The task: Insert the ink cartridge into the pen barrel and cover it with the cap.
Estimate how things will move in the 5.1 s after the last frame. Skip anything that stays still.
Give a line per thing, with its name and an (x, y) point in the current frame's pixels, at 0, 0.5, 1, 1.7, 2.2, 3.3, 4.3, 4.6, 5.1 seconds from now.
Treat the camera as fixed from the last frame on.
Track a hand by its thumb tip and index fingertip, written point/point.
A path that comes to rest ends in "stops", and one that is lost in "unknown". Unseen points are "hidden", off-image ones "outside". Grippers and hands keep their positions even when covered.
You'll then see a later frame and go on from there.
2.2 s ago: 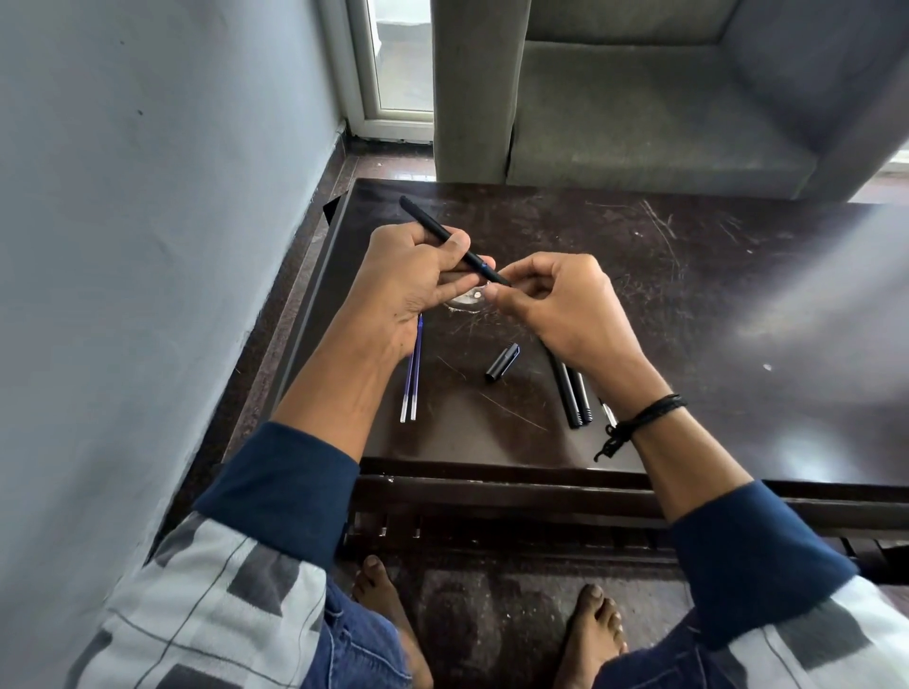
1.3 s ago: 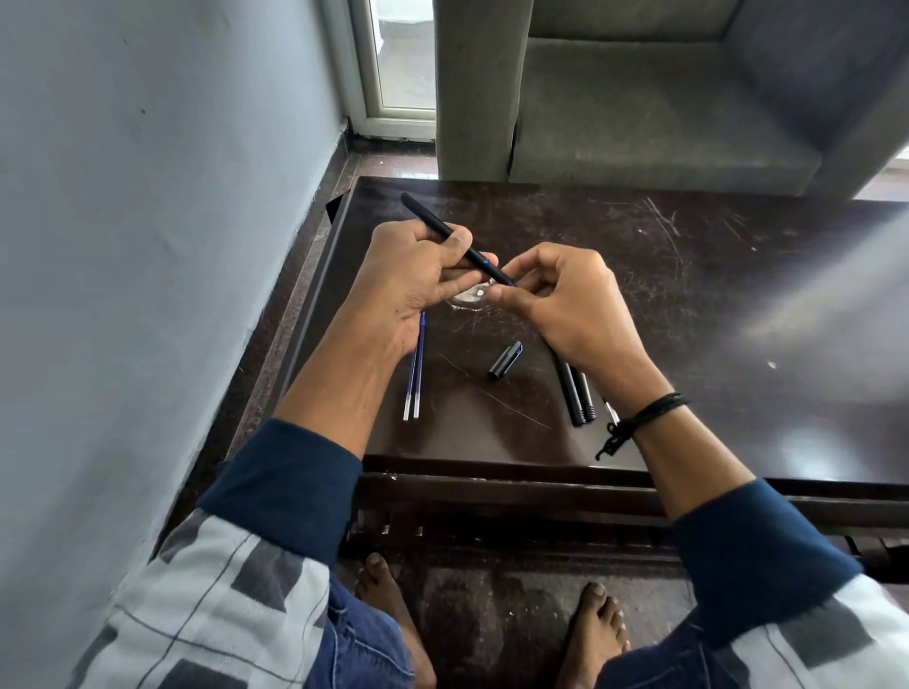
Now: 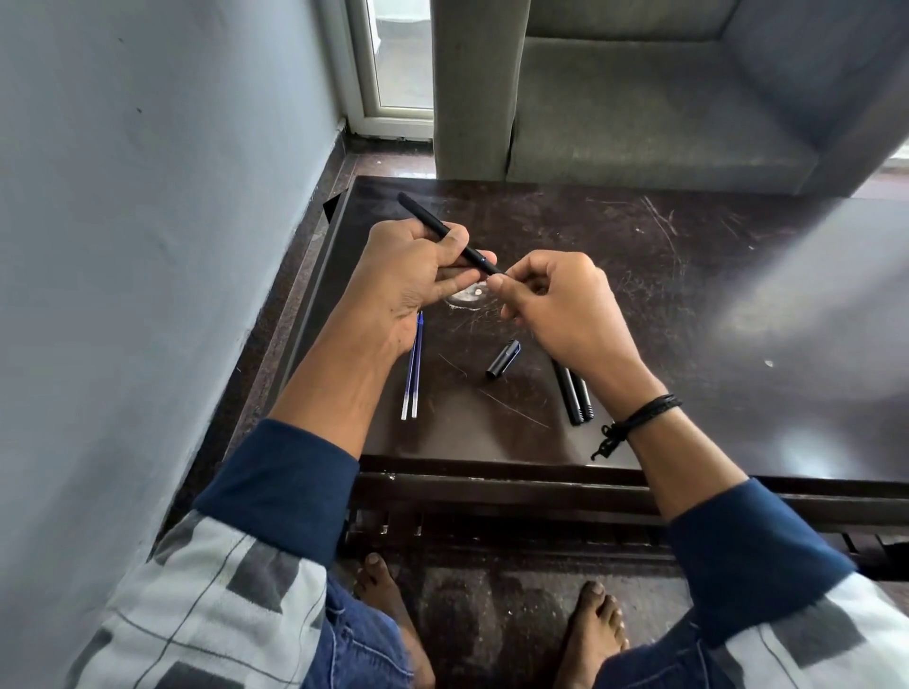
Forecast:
black pen barrel: (452, 237) (453, 238) (453, 239) (417, 224) (419, 226) (462, 251) (451, 231) (479, 236) (475, 257)
black pen cap: (503, 358) (503, 358) (503, 358) (499, 359) (500, 309) (501, 291) (525, 266) (539, 243) (523, 260)
left hand: (461, 237)/(464, 241) (462, 238)/(466, 242) (462, 238)/(467, 245) (426, 215)/(430, 219) (427, 217)/(432, 218) (477, 256)/(479, 257) (454, 230)/(395, 196) (406, 241)/(414, 218) (413, 255)/(426, 251)
right hand: (490, 273)/(500, 296) (491, 272)/(503, 300) (491, 274)/(498, 313) (505, 357)/(480, 349) (497, 319)/(502, 313) (498, 295)/(502, 291) (515, 276)/(518, 261) (542, 249)/(540, 233) (539, 262)/(536, 250)

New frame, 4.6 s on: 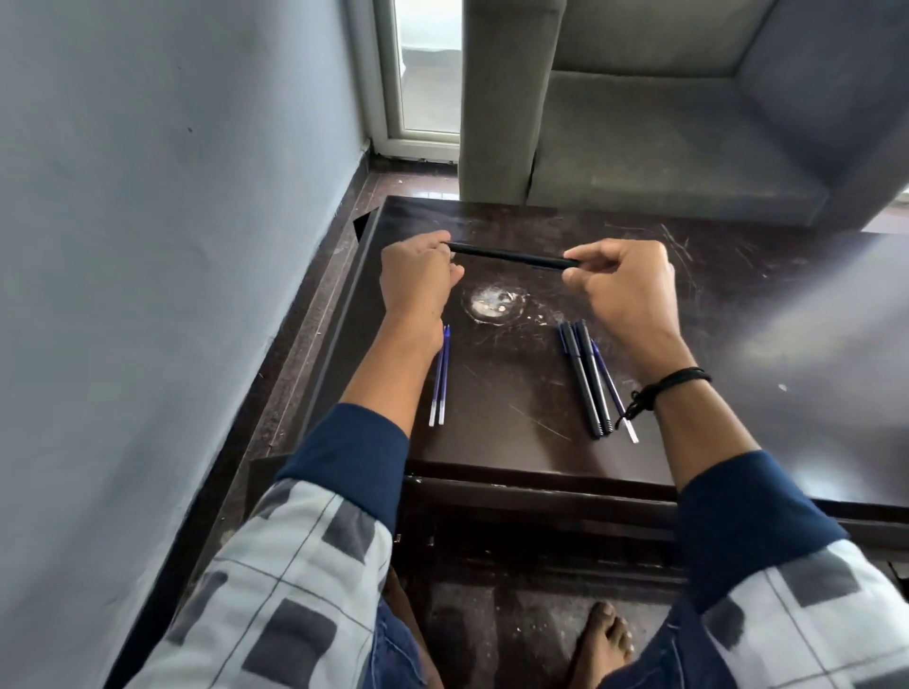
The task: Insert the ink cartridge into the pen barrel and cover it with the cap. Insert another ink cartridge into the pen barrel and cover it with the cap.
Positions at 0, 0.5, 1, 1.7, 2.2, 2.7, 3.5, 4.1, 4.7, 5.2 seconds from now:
black pen barrel: (508, 256) (501, 276) (505, 286) stops
black pen cap: (565, 264) (546, 280) (545, 290) stops
black pen barrel: (584, 389) (584, 389) (584, 389) (584, 389) (568, 408) (559, 402) (533, 332) (594, 362) (610, 376) (580, 315)
black pen cap: (568, 340) (568, 340) (568, 340) (568, 340) (535, 353) (513, 339) (500, 310) (483, 325) (514, 378) (514, 375)
black and blue pen tip section: hidden hidden hidden hidden hidden hidden hidden (547, 315) (554, 302) (615, 261)
left hand: (438, 258)/(446, 237) (441, 272)/(454, 268) (433, 278)/(445, 265) (445, 262)/(453, 248) (462, 258)/(472, 248) (490, 289)/(496, 283) (499, 310)/(502, 307) (482, 308)/(475, 298) (537, 357)/(506, 336) (575, 314)/(558, 323)
right hand: (566, 270)/(564, 255) (560, 282)/(557, 271) (587, 270)/(580, 257) (591, 362)/(591, 358) (553, 392)/(556, 380) (526, 358)/(523, 343) (515, 318)/(524, 334) (551, 323)/(552, 355) (551, 313)/(551, 343) (594, 270)/(592, 271)

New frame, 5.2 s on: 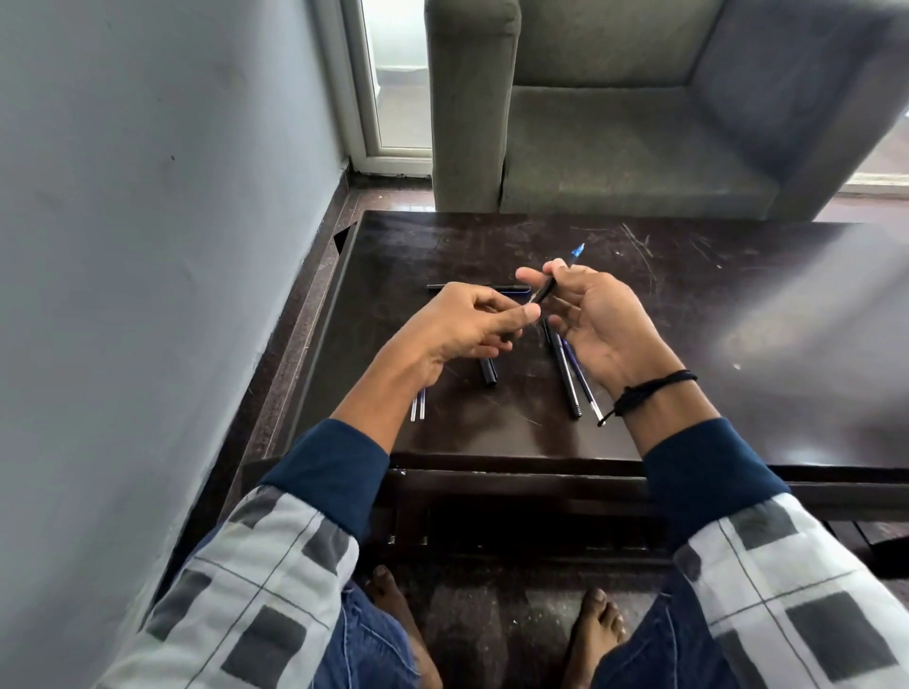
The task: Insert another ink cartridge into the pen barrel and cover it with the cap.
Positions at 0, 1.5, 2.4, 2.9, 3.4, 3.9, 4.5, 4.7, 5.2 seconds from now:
black pen barrel: (528, 304) (458, 274) (455, 274) stops
black and blue pen tip section: (571, 259) (505, 291) (504, 293) (503, 292) (502, 293) (504, 293) (508, 294) (503, 293) (500, 292)
left hand: (537, 308)/(525, 318) (478, 275)/(480, 283) (473, 272)/(475, 277) stops
right hand: (553, 268)/(551, 269) (505, 285)/(509, 298) (505, 286)/(507, 300) (505, 288)/(508, 300) (505, 289)/(509, 299) (504, 281)/(509, 294) (509, 275)/(508, 296) (506, 289)/(508, 298) (501, 278)/(505, 291)

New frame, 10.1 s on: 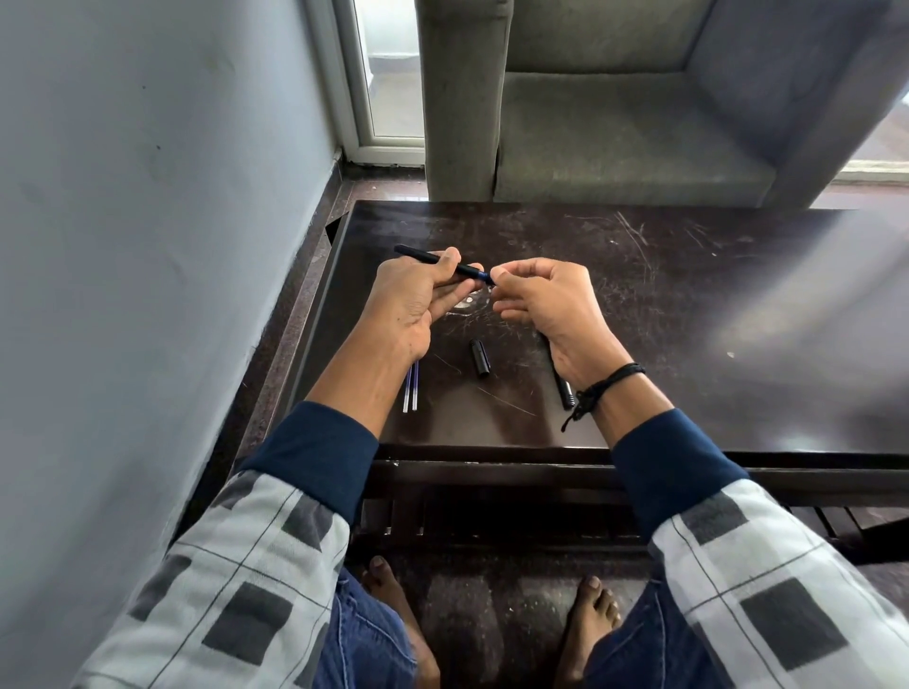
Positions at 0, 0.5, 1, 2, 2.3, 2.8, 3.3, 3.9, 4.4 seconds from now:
black pen barrel: (438, 261) (425, 256) (376, 246) (400, 257) (433, 270) (434, 270) (419, 262) (404, 251) (392, 247)
black and blue pen tip section: (491, 280) (500, 281) (506, 323) (534, 343) stops
blue ink cartridge: hidden (477, 272) (430, 242) (453, 252) (488, 268) (527, 254) (584, 246) (585, 351) hidden
left hand: (458, 260)/(461, 263) (446, 256)/(450, 259) (395, 240)/(399, 241) (417, 249)/(422, 251) (450, 264)/(457, 265) (453, 264)/(457, 265) (438, 254)/(447, 259) (425, 246)/(426, 247) (414, 240)/(415, 243)
right hand: (495, 271)/(497, 278) (508, 283)/(510, 277) (515, 331)/(519, 322) (488, 316)/(491, 320) (500, 271)/(501, 272) (516, 261)/(520, 258) (573, 262)/(576, 268) (606, 361)/(609, 352) (490, 341)/(484, 344)

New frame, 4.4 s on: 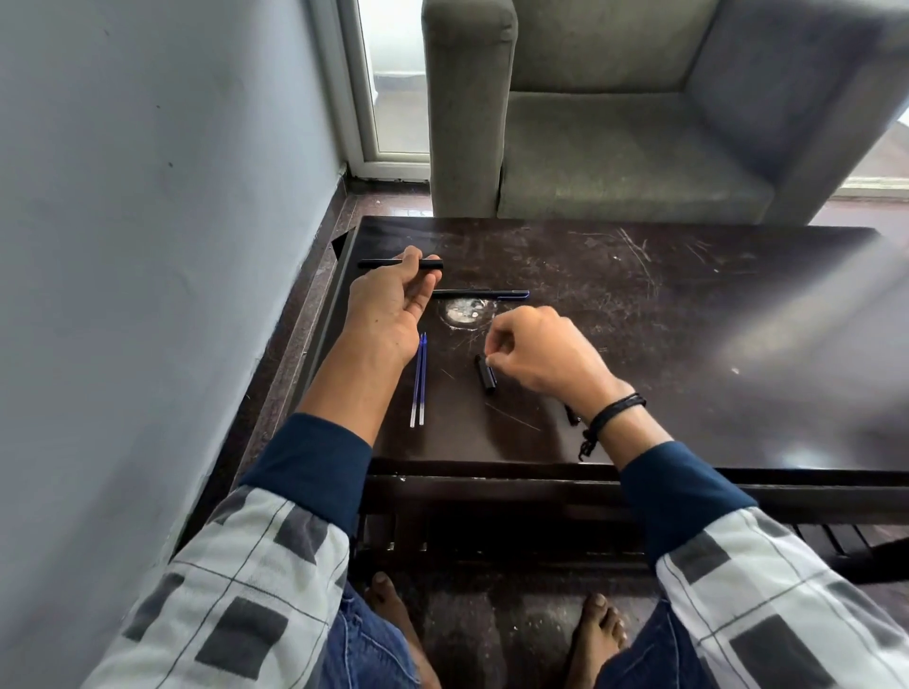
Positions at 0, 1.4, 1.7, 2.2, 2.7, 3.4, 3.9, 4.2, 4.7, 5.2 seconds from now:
black pen barrel: (401, 263) (418, 260) (430, 263) (426, 268) (426, 270) (439, 273) (411, 269) (408, 267) (411, 268) (424, 274)
black pen cap: (486, 374) (486, 374) (486, 374) (486, 374) (486, 374) (486, 374) (486, 374) (495, 347) (511, 301) (517, 298)
blue ink cartridge: (423, 378) (484, 280) (493, 283) (499, 288) (484, 287) (485, 290) (465, 286) (462, 283) (464, 283) (476, 290)
left hand: (422, 257)/(423, 259) (437, 253)/(443, 257) (450, 258)/(456, 261) (448, 267)/(451, 268) (448, 270)/(451, 270) (460, 274)/(464, 276) (434, 268)/(437, 270) (432, 268)/(431, 267) (433, 267)/(436, 267) (448, 275)/(449, 275)
right hand: (497, 356)/(491, 358) (497, 286)/(489, 279) (510, 290)/(501, 283) (488, 297)/(499, 289) (497, 299)/(498, 284) (505, 295)/(497, 292) (499, 307)/(519, 298) (473, 366)/(478, 347) (511, 293)/(529, 286) (518, 292)/(525, 289)

